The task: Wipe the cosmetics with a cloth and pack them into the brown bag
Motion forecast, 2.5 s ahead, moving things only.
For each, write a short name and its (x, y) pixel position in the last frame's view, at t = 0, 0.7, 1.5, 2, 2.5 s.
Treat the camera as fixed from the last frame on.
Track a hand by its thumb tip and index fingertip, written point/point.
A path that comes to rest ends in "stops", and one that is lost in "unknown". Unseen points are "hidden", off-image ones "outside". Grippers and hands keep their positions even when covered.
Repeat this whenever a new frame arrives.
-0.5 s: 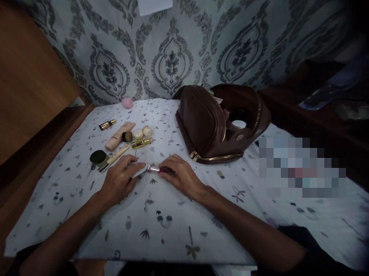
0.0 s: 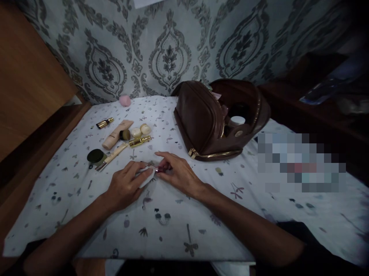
small white cloth: (148, 173) (143, 176) (134, 171) (154, 183) (131, 175)
left hand: (144, 177)/(153, 170) (142, 175)/(149, 169) (136, 171)/(141, 165) (155, 182)/(160, 172) (136, 172)/(141, 168)
right hand: (158, 173)/(153, 156) (156, 174)/(149, 153) (155, 177)/(149, 167) (162, 177)/(148, 154) (155, 179)/(151, 170)

